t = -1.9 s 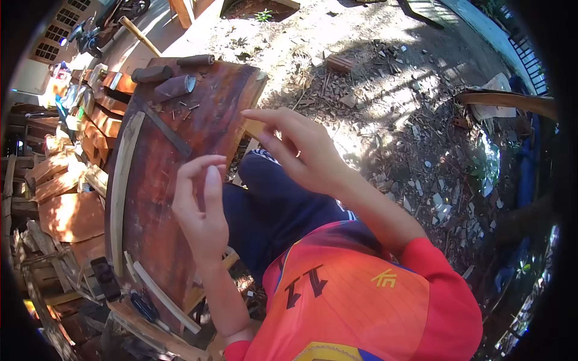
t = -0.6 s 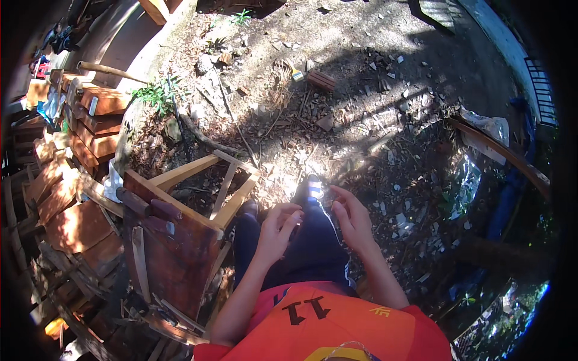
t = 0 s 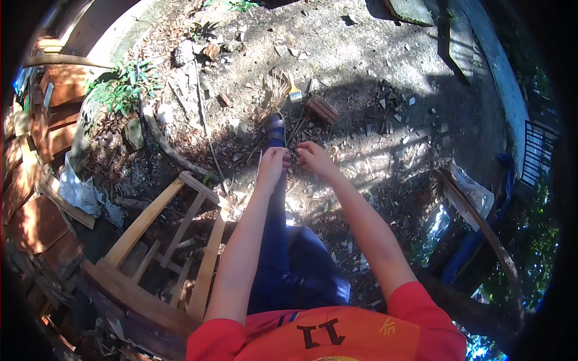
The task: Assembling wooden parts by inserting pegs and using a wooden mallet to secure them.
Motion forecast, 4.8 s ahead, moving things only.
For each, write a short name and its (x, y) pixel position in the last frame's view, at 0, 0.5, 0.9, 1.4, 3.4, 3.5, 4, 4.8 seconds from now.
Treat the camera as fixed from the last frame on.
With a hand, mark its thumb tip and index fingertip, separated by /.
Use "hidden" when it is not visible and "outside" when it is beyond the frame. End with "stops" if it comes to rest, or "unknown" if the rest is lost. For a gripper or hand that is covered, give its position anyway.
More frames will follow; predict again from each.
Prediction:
wooden-handled paintbrush: (294, 90) (295, 97) (305, 110) (321, 221) (148, 342) stops
left hand: (284, 147)/(288, 148) (294, 101)/(301, 104) (276, 132)/(291, 135) (299, 196)/(326, 187) (162, 346)/(149, 345) (164, 347)/(151, 345) (160, 349)/(152, 348) (192, 338)/(194, 336)
right hand: (299, 150)/(297, 147) (291, 95)/(300, 92) (304, 101)/(308, 102) (313, 212)/(322, 206) outside/(152, 349) outside/(152, 351) (175, 356)/(154, 348) (162, 350)/(150, 343)

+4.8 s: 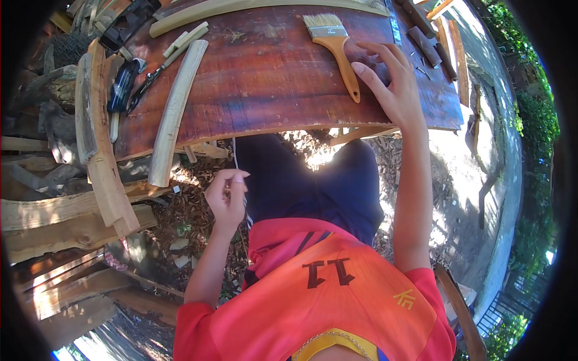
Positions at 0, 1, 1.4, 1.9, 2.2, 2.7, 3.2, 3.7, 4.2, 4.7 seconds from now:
long pale wooden piece with a dark end: (266, 3) (266, 3) (266, 3) (266, 3) (266, 3) (266, 3) (267, 1) (266, 4) outside outside
left hand: (239, 176)/(244, 177) (254, 225)/(264, 231) (254, 228)/(264, 234) (243, 184)/(253, 191) (252, 174)/(246, 167) (344, 181)/(349, 158) (347, 12)/outside (341, 9)/outside outside (432, 22)/(474, 36)
right hand: (355, 67)/(363, 46) (370, 187)/(366, 193) (363, 180)/(359, 187) (360, 176)/(352, 180) (372, 177)/(363, 175) (375, 177)/(376, 163) (352, 91)/(353, 61) (345, 88)/(346, 64) (341, 89)/(344, 67) (363, 78)/(374, 53)

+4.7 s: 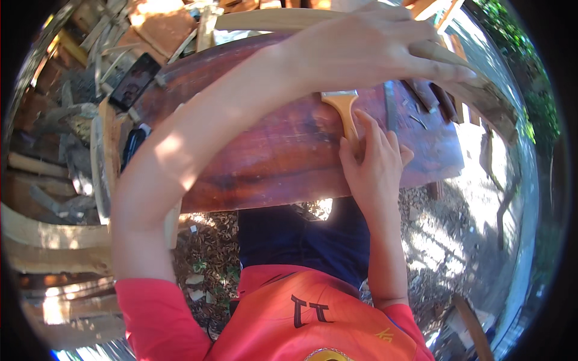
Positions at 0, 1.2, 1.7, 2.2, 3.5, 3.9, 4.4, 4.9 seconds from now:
long pale wooden piece with a dark end: (379, 32) (300, 115) (301, 111) (284, 87) stops
long curved wooden plank: (109, 158) (109, 158) (109, 158) (109, 158) (109, 199) (95, 194) (100, 192) (104, 188)
left hand: (413, 74)/(463, 81) (287, 116)/(326, 141) (327, 181)/(363, 149) (326, 131)/(334, 90) (113, 186)/(99, 178) (96, 202)/(97, 181) (98, 194)/(95, 175) (95, 187)/(99, 172)
right hand: (350, 142)/(360, 113) (414, 119)/(417, 119) (422, 121)/(422, 107) (424, 135)/(418, 122) (291, 176)/(271, 168) (272, 179)/(251, 172) (263, 176)/(243, 170) (263, 174)/(244, 169)

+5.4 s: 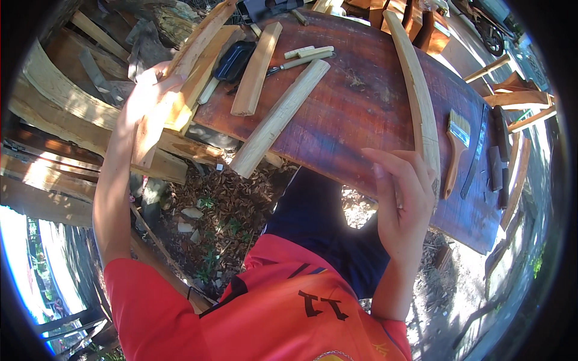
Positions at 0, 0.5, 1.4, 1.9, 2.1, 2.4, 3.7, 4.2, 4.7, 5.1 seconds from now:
long curved wooden plank: (172, 81) (177, 82) (197, 67) stops
small metal nail: hidden hidden (417, 177) (427, 173) (430, 172) (435, 170) (430, 170) (428, 169) (422, 166) (410, 168)
left hand: (183, 76)/(185, 70) (192, 73)/(190, 63) (227, 94)/(230, 63) (375, 189)/(392, 176) (384, 186)/(401, 171) (401, 197)/(422, 169) (405, 195)/(428, 150) (402, 195)/(428, 150) (394, 185)/(415, 134) (394, 183)/(407, 159)
right hand: (382, 167)/(373, 152) (388, 181)/(381, 166) (437, 180)/(433, 168) (437, 162)/(438, 148) (446, 158)/(452, 144) (442, 177)/(447, 166) (435, 179)/(443, 172) (432, 176)/(439, 169) (424, 177)/(430, 168) (411, 180)/(419, 169)

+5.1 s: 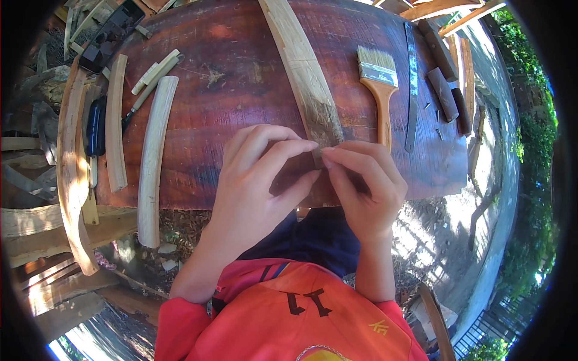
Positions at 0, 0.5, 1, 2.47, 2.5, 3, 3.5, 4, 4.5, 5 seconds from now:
dark wooden mallet: (438, 51) (438, 51) (438, 51) (438, 51) (438, 51) (436, 47) (460, 93) (373, 174) (406, 181) (379, 175)
small metal nail: (321, 152) (322, 154) (319, 154) (332, 157) stops
left hand: (308, 176)/(310, 145) (310, 171)/(312, 148) (311, 167)/(311, 152) (325, 161)/(324, 153) (327, 161)/(325, 153) (328, 160)/(326, 152) (326, 160)/(323, 151) (321, 164)/(317, 154) (324, 165)/(320, 156) (324, 164)/(322, 154)
right hand: (328, 164)/(331, 151) (329, 167)/(330, 153) (328, 170)/(327, 156) (448, 58)/(461, 50) (447, 55)/(462, 46) (435, 52)/(453, 54) (456, 139)/(471, 102) (383, 215)/(407, 170) (391, 218)/(421, 176) (384, 218)/(405, 173)

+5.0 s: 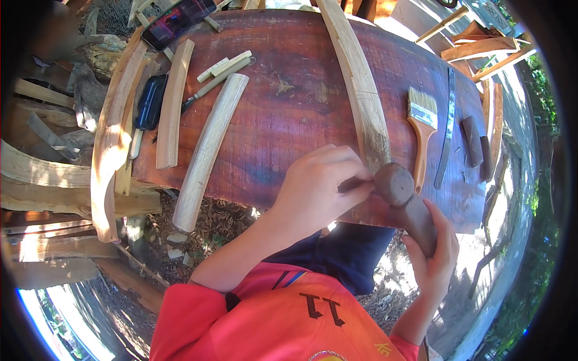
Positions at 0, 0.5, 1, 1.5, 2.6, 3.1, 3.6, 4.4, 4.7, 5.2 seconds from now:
long pale wooden piece with a dark end: (361, 86) (361, 86) (361, 86) (361, 86) (361, 86) (366, 101) (366, 104) (365, 102) (365, 102) (362, 92)
dark wooden mallet: (408, 205) (435, 208) (407, 208) (408, 204) (398, 202) (403, 208) (464, 215) (397, 203) (398, 203) (447, 223)
left hand: (367, 186)/(367, 177) (368, 186)/(368, 178) (365, 188)/(365, 178) (365, 187)/(362, 177) (379, 144)/(387, 115) (373, 147)/(387, 116) (374, 146)/(388, 115) unknown
right hand: (405, 244)/(431, 206) (416, 246)/(450, 207) (397, 243)/(431, 205) (401, 237)/(432, 200) (398, 236)/(420, 196) (407, 245)/(448, 209) (419, 250)/(463, 211) (392, 248)/(429, 204) (399, 247)/(431, 199) (409, 263)/(449, 218)

